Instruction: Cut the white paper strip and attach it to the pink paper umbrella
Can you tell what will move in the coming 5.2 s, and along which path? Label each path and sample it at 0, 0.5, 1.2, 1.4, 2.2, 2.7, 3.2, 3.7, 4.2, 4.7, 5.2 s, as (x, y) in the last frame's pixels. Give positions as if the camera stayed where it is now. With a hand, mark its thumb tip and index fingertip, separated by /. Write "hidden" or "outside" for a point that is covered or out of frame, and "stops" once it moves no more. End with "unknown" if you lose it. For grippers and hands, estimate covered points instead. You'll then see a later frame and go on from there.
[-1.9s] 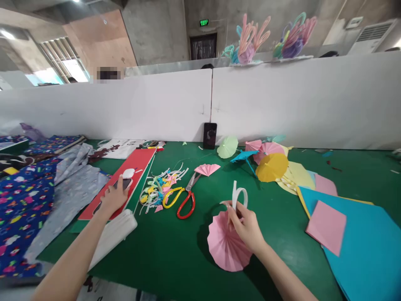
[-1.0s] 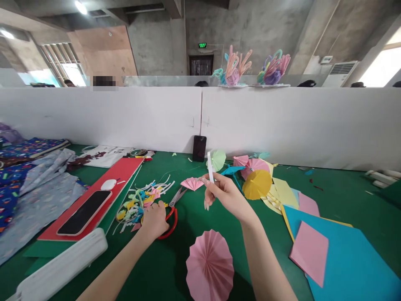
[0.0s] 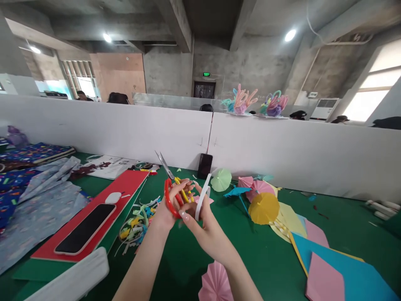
scissors with red and yellow handles: (174, 182) (154, 178) (165, 191) (169, 193) (177, 201) (178, 200) (177, 202) (177, 199) (184, 204) stops
thin roll of white paper tape: (204, 196) (185, 199) (205, 186) (209, 188) (204, 190) (204, 193) (204, 193) (220, 190) (213, 197) (213, 194) (224, 187)
small white tape pieces: hidden hidden hidden hidden hidden hidden hidden (188, 192) (198, 198) stops
left hand: (187, 183)/(192, 180) (166, 177)/(168, 173) (169, 198)/(169, 187) (171, 202)/(171, 198) (179, 207)/(173, 210) (180, 206)/(175, 211) (177, 211)/(174, 214) (180, 204)/(172, 215) (184, 208)/(178, 216) stops
right hand: (183, 213)/(189, 186) (174, 210)/(175, 193) (199, 200)/(188, 196) (205, 200)/(194, 201) (208, 203)/(195, 205) (209, 205)/(197, 212) (209, 204)/(197, 211) (224, 199)/(211, 209) (219, 206)/(206, 213) (220, 202)/(206, 211) (232, 199)/(216, 207)

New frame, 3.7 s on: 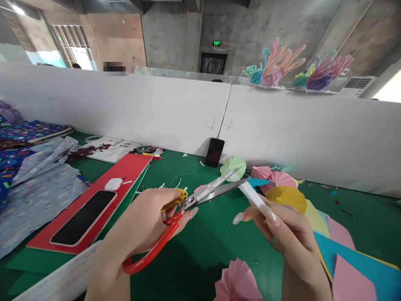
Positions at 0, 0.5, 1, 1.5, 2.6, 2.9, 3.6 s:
scissors with red and yellow handles: (188, 202) (197, 210) (196, 211) (193, 208) (195, 215) (195, 214) (191, 218)
thin roll of white paper tape: (253, 196) (244, 207) (243, 203) (265, 195) (246, 206) (246, 206) (268, 193)
small white tape pieces: (202, 191) (215, 200) (215, 201) (212, 201) (217, 204) stops
left hand: (191, 207)/(180, 220) (197, 214)/(187, 221) (197, 216)/(187, 222) (197, 213)/(185, 219) (194, 228)/(179, 230) (190, 229)/(178, 228) (192, 231)/(180, 232)
right hand: (263, 212)/(240, 223) (255, 223)/(234, 232) (255, 216)/(234, 228) (282, 217)/(252, 225) (258, 222)/(240, 235) (257, 221)/(238, 233) (286, 222)/(257, 229)

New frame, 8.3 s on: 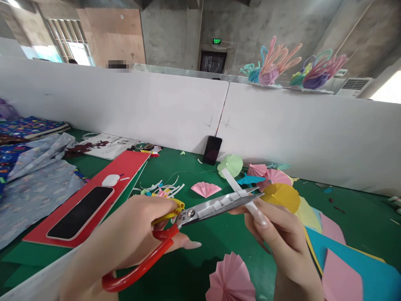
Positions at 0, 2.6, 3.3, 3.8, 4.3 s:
scissors with red and yellow handles: (184, 217) (188, 182) (176, 181) (165, 248) (139, 297)
thin roll of white paper tape: (240, 191) (205, 210) (220, 227) (201, 265) (221, 250)
small white tape pieces: (216, 205) (184, 143) (182, 142) (179, 191) (149, 228)
left hand: (185, 236)/(166, 234) (197, 184)/(203, 190) (194, 186)/(192, 186) (168, 280)/(178, 250) (167, 298)/(170, 285)
right hand: (252, 213)/(227, 214) (195, 216)/(192, 198) (212, 238)/(200, 237) (203, 296)/outside (220, 277)/(206, 251)

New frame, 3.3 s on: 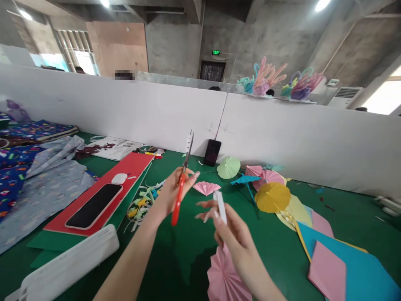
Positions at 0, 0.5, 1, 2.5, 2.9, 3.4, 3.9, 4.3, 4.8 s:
scissors with red and yellow handles: (184, 174) (175, 230) (155, 268) (186, 283) (185, 283) (184, 284) (185, 284) (184, 280) (173, 248)
thin roll of white paper tape: (220, 206) (205, 241) (222, 231) (226, 234) (228, 237) (226, 237) (227, 237) (226, 236) (249, 212)
small white tape pieces: (189, 142) (186, 183) (160, 214) (208, 256) (208, 257) (211, 254) (211, 252) (208, 253) (191, 229)
left hand: (199, 177)/(196, 179) (179, 250)/(185, 232) (177, 269)/(178, 262) (189, 294)/(181, 299) (186, 298)/outside outside (195, 296)/outside (188, 297)/outside (173, 254)/(162, 261)
right hand: (215, 212)/(204, 214) (207, 260)/(205, 283) (220, 250)/(209, 232) (239, 263)/(226, 250) (241, 262)/(229, 249) (241, 262)/(227, 247) (241, 261)/(228, 244) (240, 256)/(226, 244) (242, 220)/(236, 215)

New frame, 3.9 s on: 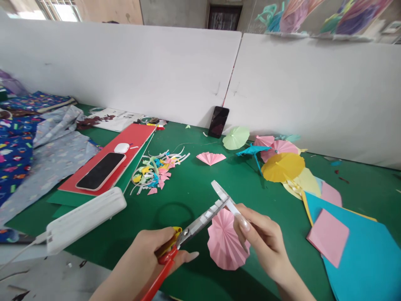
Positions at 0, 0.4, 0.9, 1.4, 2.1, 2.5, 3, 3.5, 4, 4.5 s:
scissors with red and yellow handles: (182, 238) (181, 235) (173, 209) stops
thin roll of white paper tape: (226, 199) (225, 198) (253, 179) (244, 183) (245, 183) (245, 183) (246, 184) (246, 183) (252, 180) (252, 180)
round pink pleated paper umbrella canopy: (228, 240) (228, 240) (228, 240) (228, 240) (228, 240) (228, 240) (228, 240) (228, 240) (229, 235) (219, 211)
small white tape pieces: (209, 213) (206, 214) (191, 194) (191, 191) hidden hidden hidden (198, 180) (240, 180) (241, 156)
left hand: (191, 248)/(169, 260) (185, 248)/(166, 257) (174, 214)/(164, 219) (183, 192)/(172, 197) (199, 189)/(191, 187) (196, 191)/(193, 186) (195, 193)/(194, 188) (208, 176)/(198, 182) (242, 173)/(230, 184) (242, 164)/(235, 167)
right hand: (240, 222)/(227, 206) (239, 218)/(224, 206) (244, 186)/(238, 182) (242, 186)/(241, 178) (244, 186)/(243, 173) (244, 186)/(242, 175) (244, 186)/(241, 178) (244, 186)/(240, 178) (235, 213)/(224, 202) (229, 184)/(224, 188)

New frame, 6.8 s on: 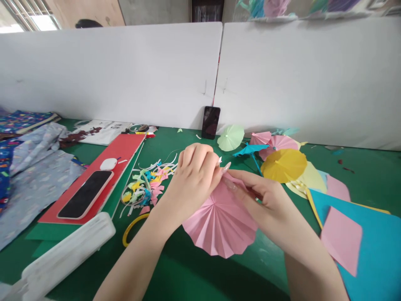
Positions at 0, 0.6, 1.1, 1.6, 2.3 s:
round pink pleated paper umbrella canopy: (219, 214) (218, 223) (218, 211) (218, 217) (209, 210)
small white tape pieces: (220, 162) (219, 168) (206, 173) (219, 178) hidden
left hand: (219, 167)/(215, 169) (221, 176)/(213, 181) (194, 158)/(208, 183) (219, 167)/(217, 190) (214, 163)/(216, 173)
right hand: (226, 182)/(211, 176) (227, 185)/(226, 162) (224, 182)/(217, 186) (220, 186)/(207, 180) (215, 182)/(204, 183)

